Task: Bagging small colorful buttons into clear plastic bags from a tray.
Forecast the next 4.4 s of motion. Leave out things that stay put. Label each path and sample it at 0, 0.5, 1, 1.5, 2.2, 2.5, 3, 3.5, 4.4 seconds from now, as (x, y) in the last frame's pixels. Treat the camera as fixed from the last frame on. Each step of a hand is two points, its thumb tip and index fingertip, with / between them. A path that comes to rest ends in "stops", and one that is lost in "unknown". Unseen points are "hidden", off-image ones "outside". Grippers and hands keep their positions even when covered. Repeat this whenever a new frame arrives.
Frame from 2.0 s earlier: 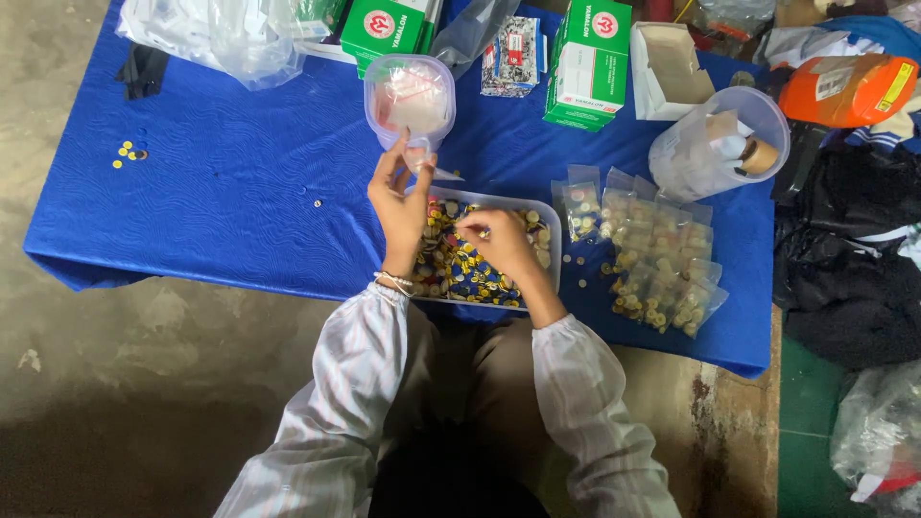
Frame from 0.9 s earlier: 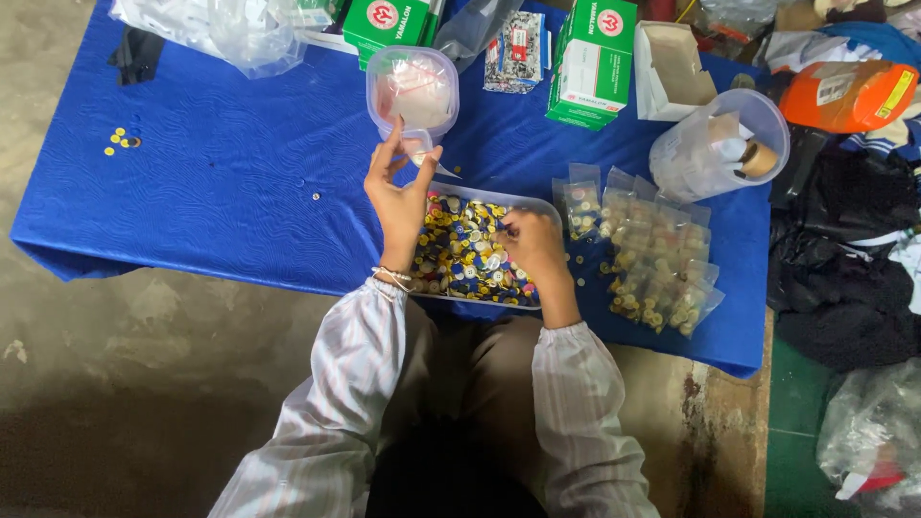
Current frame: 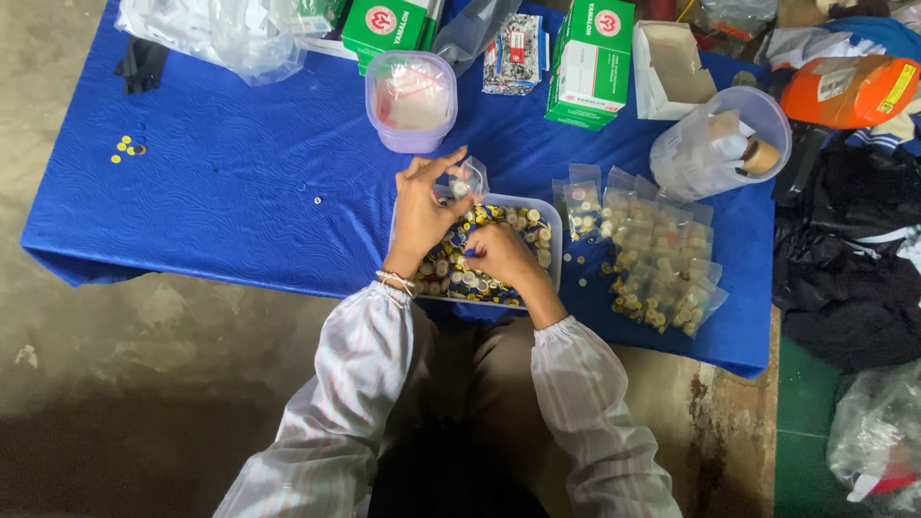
small clear zip bag: (463, 181) (480, 211) (485, 209) (484, 202) (462, 171) (469, 184) (497, 208) (492, 210) (495, 189)
blue button: (471, 253) (523, 202) hidden hidden hidden hidden hidden hidden hidden
pink button: hidden hidden (502, 266) (502, 266) (492, 264) (498, 242) (513, 220) (511, 198) hidden
left hand: (473, 201)/(467, 148) (477, 229)/(485, 192) (493, 225)/(485, 203) (493, 219)/(485, 200) (472, 185)/(464, 160) (476, 198)/(476, 162) (488, 214)/(504, 195) (500, 225)/(494, 201) (503, 218)/(496, 167)
right hand: (464, 262)/(465, 253) (507, 209)/(514, 198) (498, 198)/(504, 186) (502, 198)/(501, 187) (488, 266)/(486, 259) (495, 247)/(497, 232) (515, 226)/(514, 218) (504, 207)/(505, 193) (519, 192)/(510, 186)

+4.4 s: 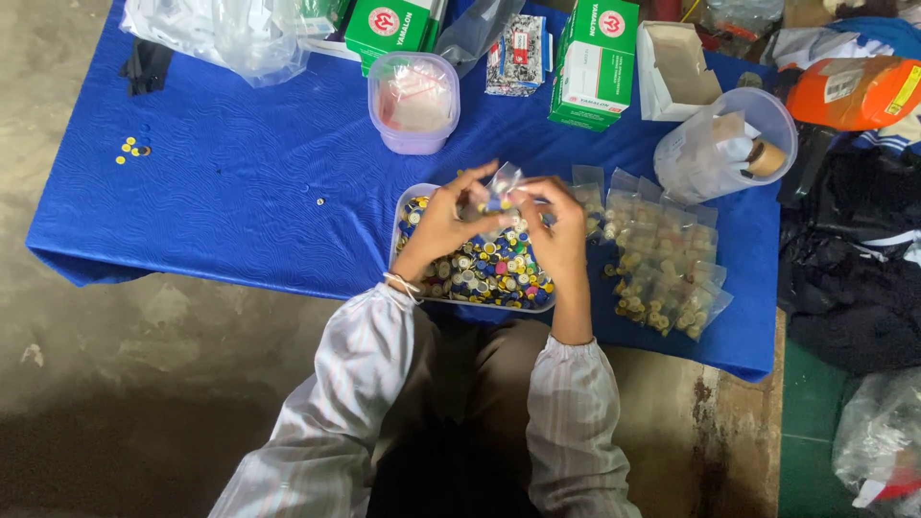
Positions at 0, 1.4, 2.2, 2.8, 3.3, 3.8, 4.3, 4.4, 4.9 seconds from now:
small clear zip bag: (499, 193) (514, 211) (497, 217) (499, 208) (499, 209) (504, 209) (501, 215) (506, 217) (498, 200)
left hand: (507, 222)/(500, 171) (511, 244)/(516, 230) (499, 219)/(504, 216) (497, 203)/(500, 193) (498, 205)/(502, 202) (488, 195)/(491, 192) (500, 207)/(498, 208) (502, 207)/(501, 214) (490, 191)/(488, 197)
right hand: (523, 196)/(514, 190) (530, 196)/(522, 194) (511, 201)/(508, 185) (511, 203)/(511, 198) (511, 205)/(513, 198) (521, 202)/(521, 199) (509, 213)/(513, 205) (514, 214)/(521, 209) (614, 259)/(613, 245)

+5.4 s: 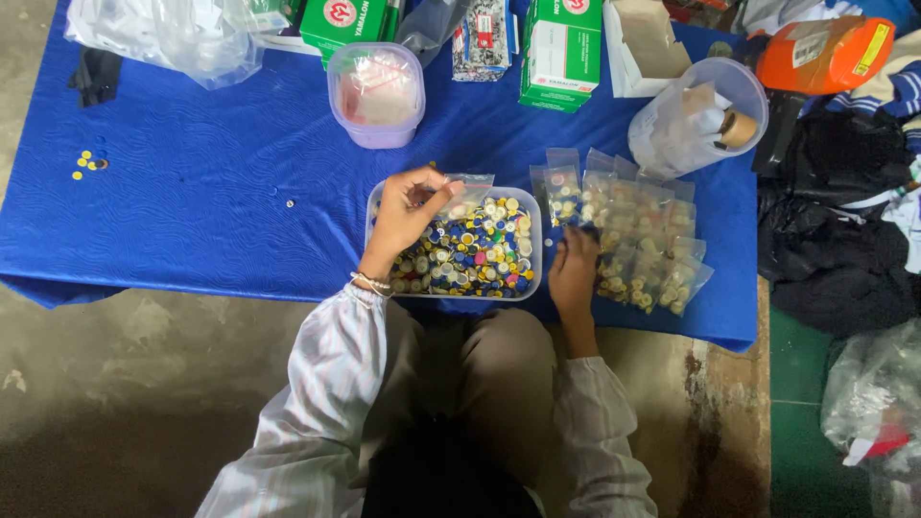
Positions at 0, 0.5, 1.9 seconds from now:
small clear zip bag: (466, 194) (488, 217) (602, 204)
left hand: (457, 189)/(455, 191) (475, 209)/(482, 211) (361, 163)/(369, 152)
right hand: (563, 244)/(566, 226) (556, 234)/(555, 223) (598, 223)/(616, 194)

